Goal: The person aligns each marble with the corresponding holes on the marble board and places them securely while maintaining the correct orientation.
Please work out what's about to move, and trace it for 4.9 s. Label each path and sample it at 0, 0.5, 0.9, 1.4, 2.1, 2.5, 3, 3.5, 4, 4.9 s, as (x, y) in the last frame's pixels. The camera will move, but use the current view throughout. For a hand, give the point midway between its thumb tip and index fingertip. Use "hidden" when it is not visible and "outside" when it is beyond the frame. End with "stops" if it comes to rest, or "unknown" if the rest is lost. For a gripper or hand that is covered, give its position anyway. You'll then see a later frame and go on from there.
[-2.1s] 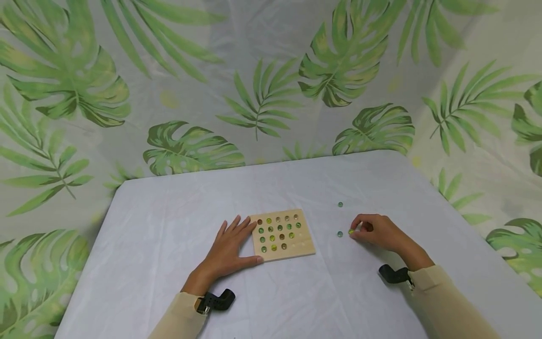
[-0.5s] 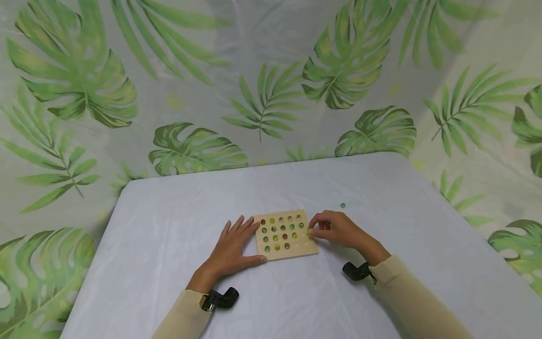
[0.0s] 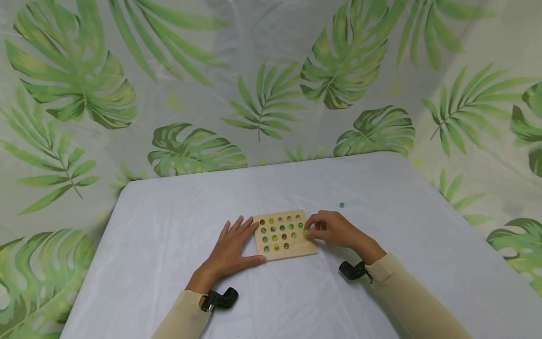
right hand: (309, 231) (308, 232) (307, 232) (307, 234) (310, 233) (322, 226) (333, 229) (340, 232) stops

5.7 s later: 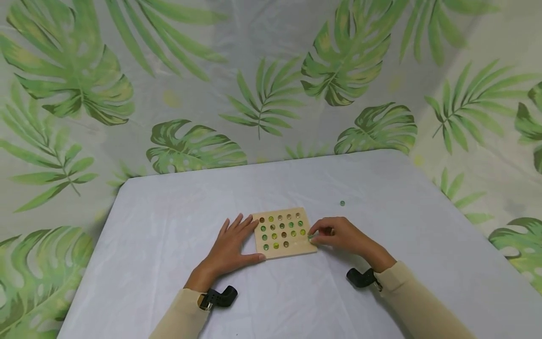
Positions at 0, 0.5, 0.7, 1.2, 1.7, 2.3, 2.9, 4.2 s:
green glass marble: (311, 237) (299, 240) stops
right hand: (314, 238) (301, 240) (300, 242) (299, 242) (301, 240) (314, 223) (331, 210) (347, 201)

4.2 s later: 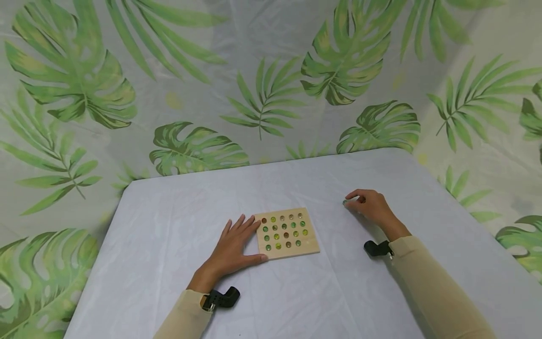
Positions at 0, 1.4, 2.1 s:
green glass marble: (345, 202) (326, 215) (310, 238)
right hand: (349, 200) (330, 215) (314, 239)

